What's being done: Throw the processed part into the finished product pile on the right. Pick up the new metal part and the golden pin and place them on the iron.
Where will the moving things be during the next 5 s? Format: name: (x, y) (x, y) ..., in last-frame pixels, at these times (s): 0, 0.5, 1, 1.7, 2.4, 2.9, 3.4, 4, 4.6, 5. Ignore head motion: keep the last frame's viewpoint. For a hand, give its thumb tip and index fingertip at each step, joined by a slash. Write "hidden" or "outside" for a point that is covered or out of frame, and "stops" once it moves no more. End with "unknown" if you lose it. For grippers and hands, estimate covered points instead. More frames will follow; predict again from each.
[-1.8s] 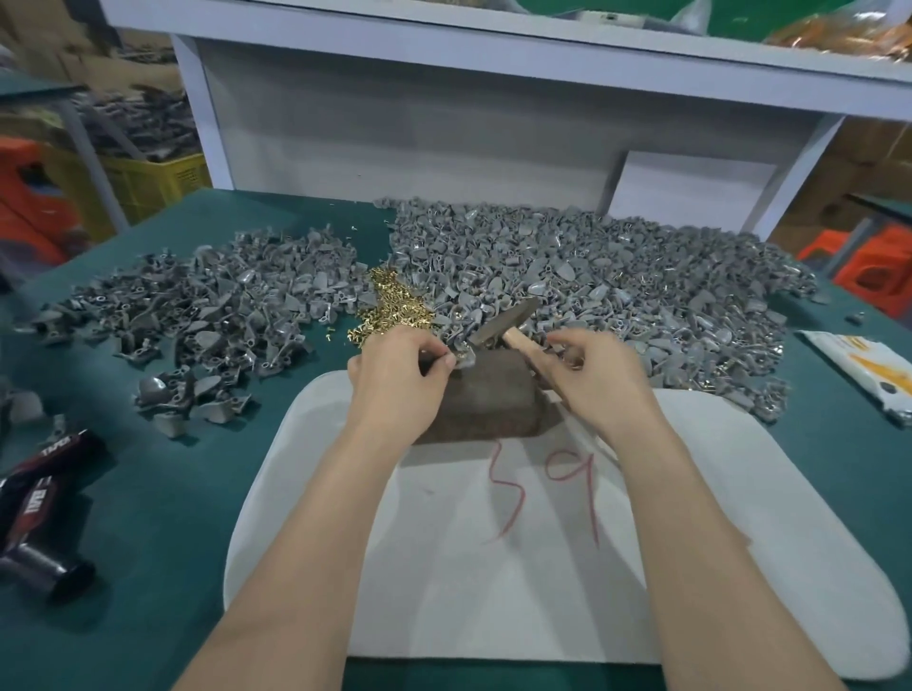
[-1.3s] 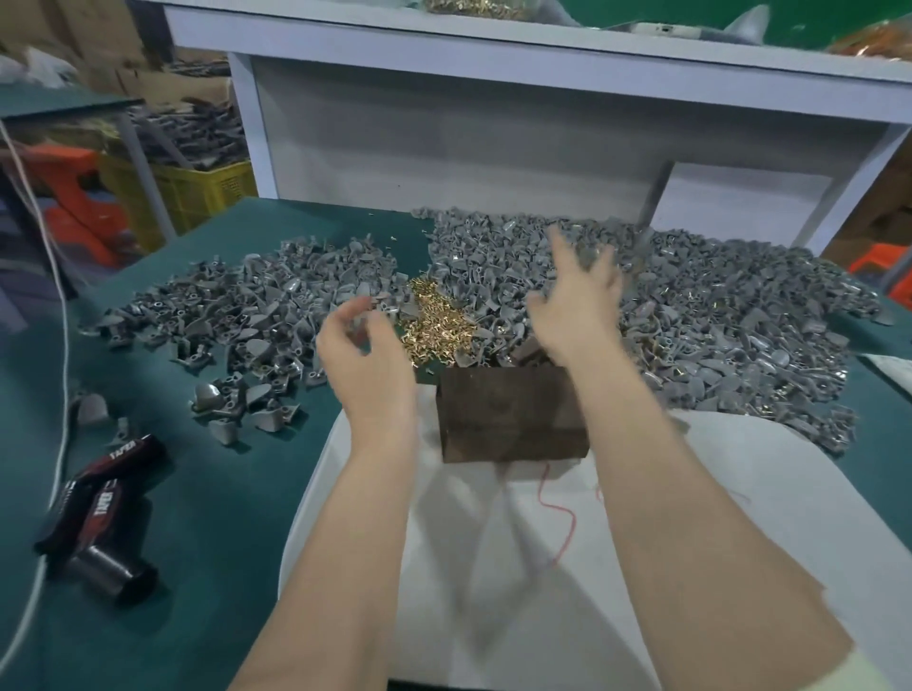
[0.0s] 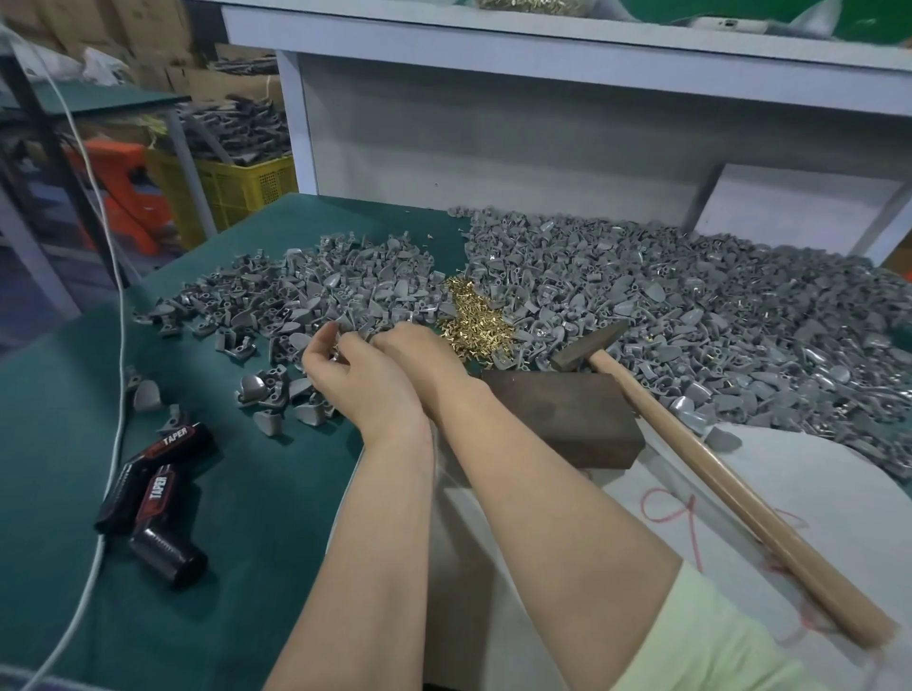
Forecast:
small gray metal part: hidden (425, 310) (427, 311) (576, 370) (565, 386) (559, 390) (554, 387) stops
tiny golden pin: hidden hidden hidden (587, 362) (580, 374) (565, 381) hidden hidden hidden hidden
left hand: (344, 344)/(334, 323) (418, 315)/(413, 303) (432, 319)/(428, 299) (562, 373)/(578, 365) (563, 387)/(572, 376) (551, 388)/(568, 383) (550, 384)/(554, 383) (548, 381)/(552, 382) (550, 377)/(551, 378) (545, 376)/(543, 378)
right hand: (379, 359)/(376, 362) (442, 338)/(431, 293) (457, 359)/(455, 349) (602, 344)/(585, 340) (586, 369)/(585, 370) (568, 381)/(564, 379) (570, 370)/(560, 372) (564, 374)/(554, 378) (566, 367)/(560, 369) (562, 365)/(556, 364)

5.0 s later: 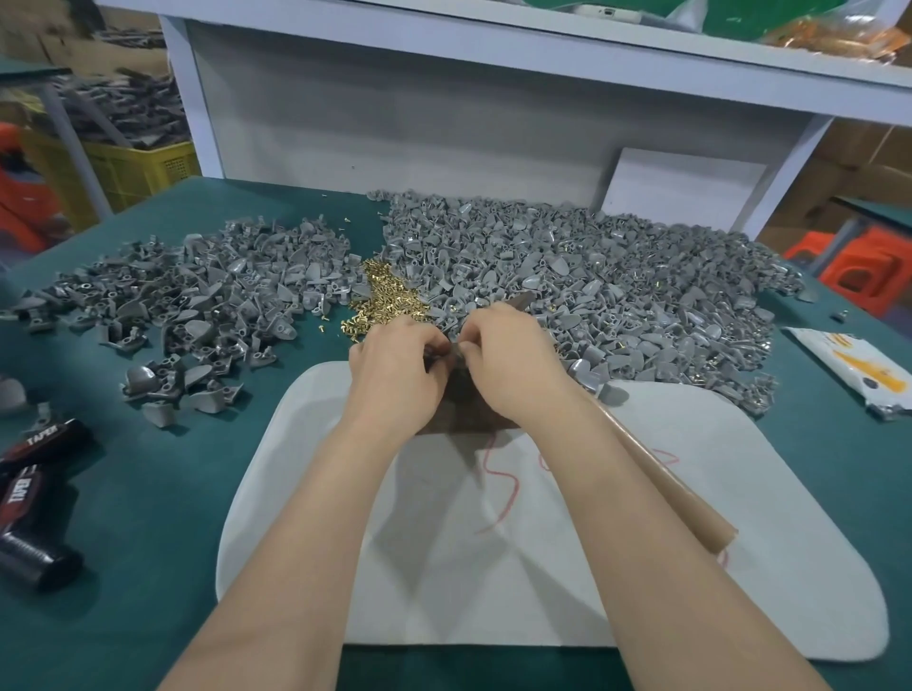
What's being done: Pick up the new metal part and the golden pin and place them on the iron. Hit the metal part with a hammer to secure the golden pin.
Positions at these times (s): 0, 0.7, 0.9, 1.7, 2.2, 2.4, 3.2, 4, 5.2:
wooden-handled hammer: (604, 417) (604, 417) (604, 417) (604, 417) (604, 417) (604, 417) (604, 417) (604, 417) (594, 396)
right hand: (466, 335)/(461, 335) (460, 343)/(457, 347) (461, 343)/(461, 348) (463, 342)/(462, 349) (460, 345)/(455, 348) (460, 343)/(457, 348) (467, 348)/(465, 351) (475, 335)/(466, 337) (549, 377)/(516, 304)

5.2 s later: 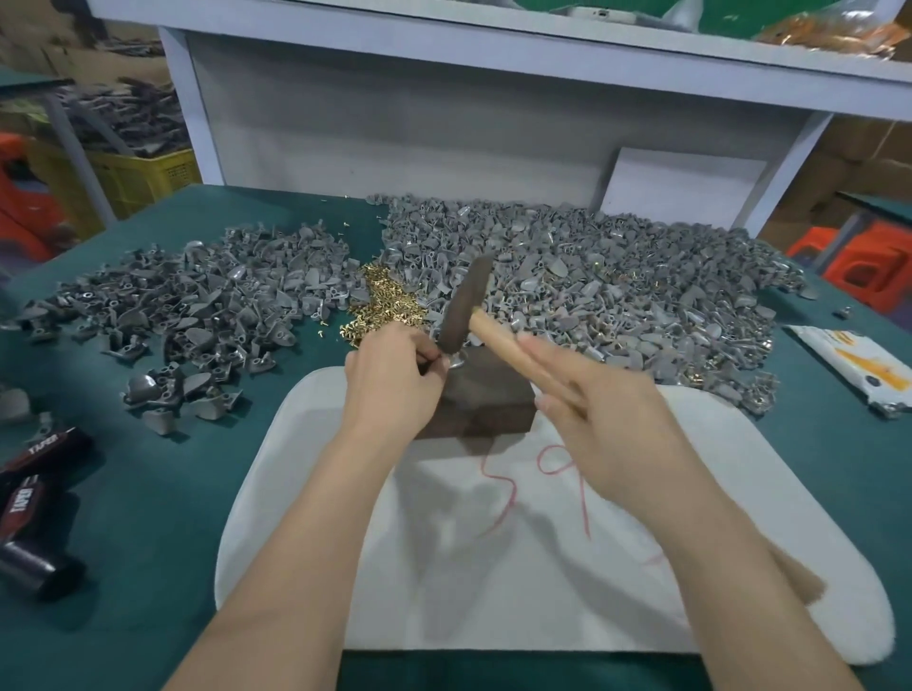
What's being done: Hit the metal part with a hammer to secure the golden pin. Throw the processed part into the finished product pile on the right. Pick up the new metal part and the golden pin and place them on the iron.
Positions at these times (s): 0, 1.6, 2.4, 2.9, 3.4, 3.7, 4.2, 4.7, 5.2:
wooden-handled hammer: (584, 402) (560, 414) stops
small gray metal part: hidden hidden hidden (374, 289) (330, 289) (415, 296) (465, 340) (465, 334) (454, 356)
tiny golden pin: hidden hidden hidden hidden hidden hidden (476, 335) (469, 327) (456, 348)
left hand: (442, 356)/(446, 365) (291, 291)/(282, 265) (258, 284)/(236, 252) (372, 294)/(372, 279) (328, 288)/(321, 284) (404, 295)/(401, 296) (458, 343)/(461, 330) (455, 326)/(463, 321) (447, 354)/(452, 350)
right hand: (544, 381)/(510, 309) (323, 331)/(308, 312) unknown

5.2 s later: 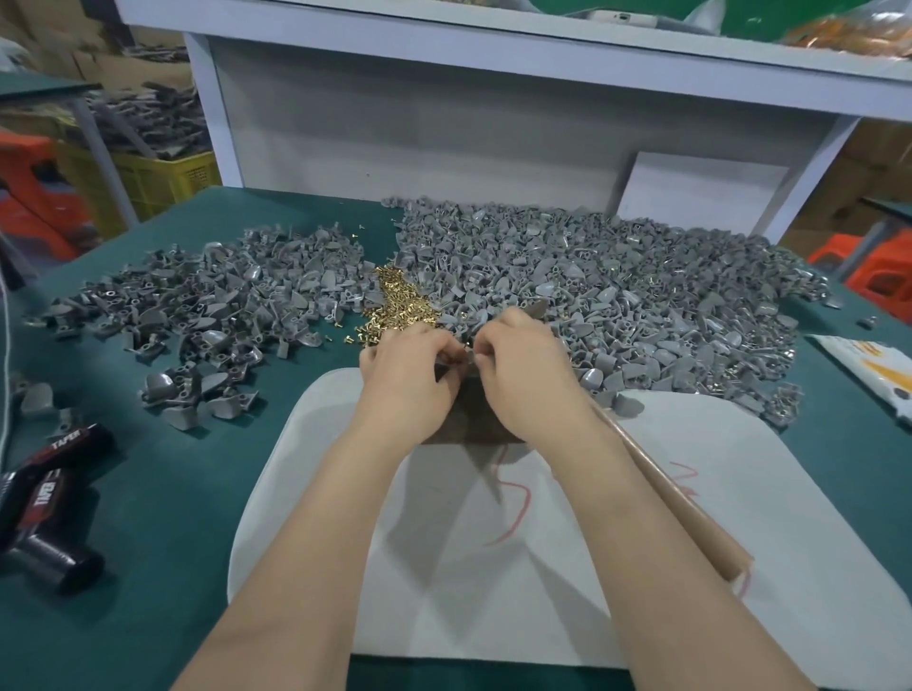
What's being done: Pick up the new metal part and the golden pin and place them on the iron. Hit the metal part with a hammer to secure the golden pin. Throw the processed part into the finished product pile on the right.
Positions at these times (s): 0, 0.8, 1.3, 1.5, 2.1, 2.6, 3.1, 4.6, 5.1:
wooden-handled hammer: (618, 435) (618, 435) (583, 398) (594, 377) (635, 381) (623, 395) (568, 376) (615, 431) (615, 431)
small gray metal part: hidden hidden hidden hidden hidden hidden hidden (434, 307) (334, 294)
left hand: (461, 357)/(467, 353) (459, 355)/(465, 355) (457, 353)/(461, 359) (460, 356)/(461, 362) (449, 356)/(454, 365) (448, 352)/(454, 360) (448, 347)/(453, 351) (424, 316)/(432, 296) (328, 296)/(321, 286)
right hand: (481, 347)/(474, 347) (477, 343)/(469, 346) (554, 385)/(566, 390) (561, 367)/(573, 370) (569, 356)/(537, 274) (552, 373)/(512, 297) (543, 362)/(539, 350) (459, 297)/(422, 291) (397, 329)/(381, 324)

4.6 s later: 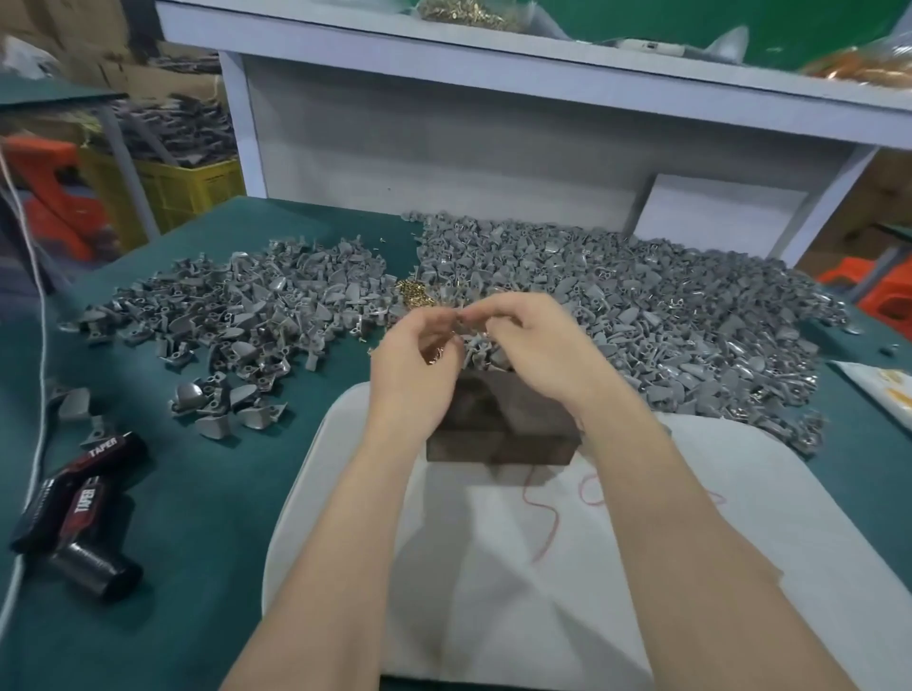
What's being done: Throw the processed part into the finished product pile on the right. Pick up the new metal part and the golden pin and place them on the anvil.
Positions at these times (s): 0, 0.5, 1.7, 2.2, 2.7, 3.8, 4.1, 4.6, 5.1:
small gray metal part: (465, 325) (366, 310) (511, 385) (500, 383) stops
tiny golden pin: hidden hidden (556, 355) (503, 376) stops
left hand: (454, 334)/(463, 314) (360, 311)/(354, 302) (504, 375)/(505, 375) (501, 384)/(502, 385) (497, 381)/(498, 381) stops
right hand: (490, 316)/(452, 310) (423, 345)/(406, 339) (563, 362)/(555, 359) (505, 376)/(503, 375) (505, 375)/(504, 381) (504, 378)/(498, 376) (506, 377)/(504, 380) (506, 376)/(507, 381) (505, 367)/(504, 375)

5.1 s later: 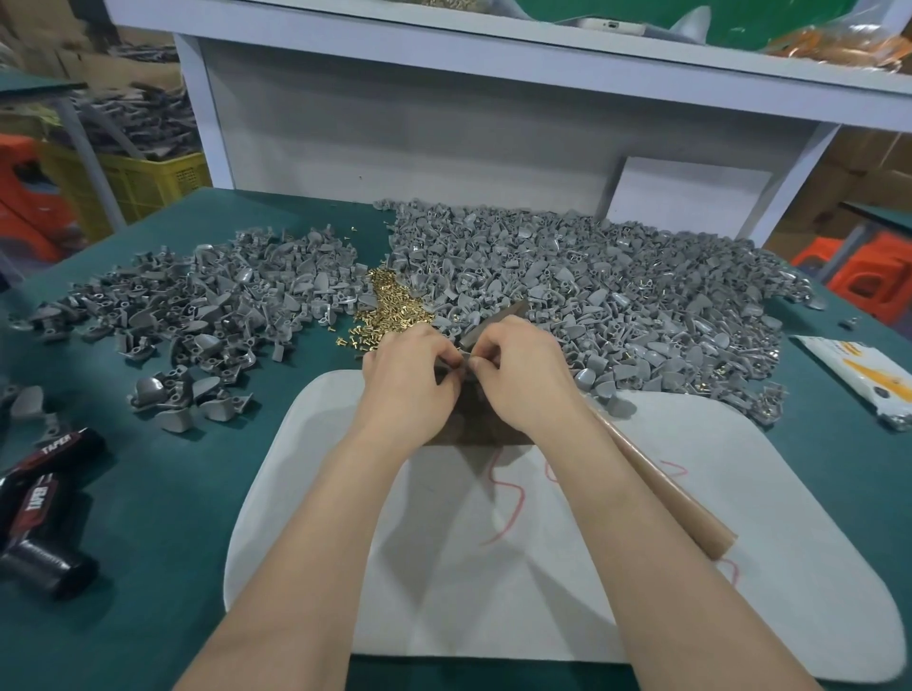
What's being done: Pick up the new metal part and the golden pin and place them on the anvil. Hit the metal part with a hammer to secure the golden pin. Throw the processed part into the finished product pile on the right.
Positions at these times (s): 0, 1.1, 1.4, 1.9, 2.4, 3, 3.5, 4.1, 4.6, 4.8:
wooden-handled hammer: (606, 429) (617, 358) (629, 381) (608, 411) (567, 387) (551, 407) stops
small gray metal part: hidden hidden hidden hidden hidden hidden hidden (448, 313) (305, 289) (311, 294)
left hand: (458, 362)/(463, 362) (448, 361)/(448, 365) (451, 365)/(451, 370) (451, 362)/(451, 368) (451, 352)/(455, 359) (371, 290)/(373, 271) (264, 302)/(244, 273) (434, 316)/(435, 295) (297, 283)/(307, 294) (318, 296)/(301, 297)
right hand: (470, 350)/(470, 358) (582, 340)/(575, 274) (580, 357)/(555, 291) (554, 390)/(510, 328) (531, 369)/(530, 360) (502, 276)/(524, 211) (309, 340)/(302, 352) (480, 315)/(467, 302) (393, 329)/(390, 320) (392, 336)/(383, 330)

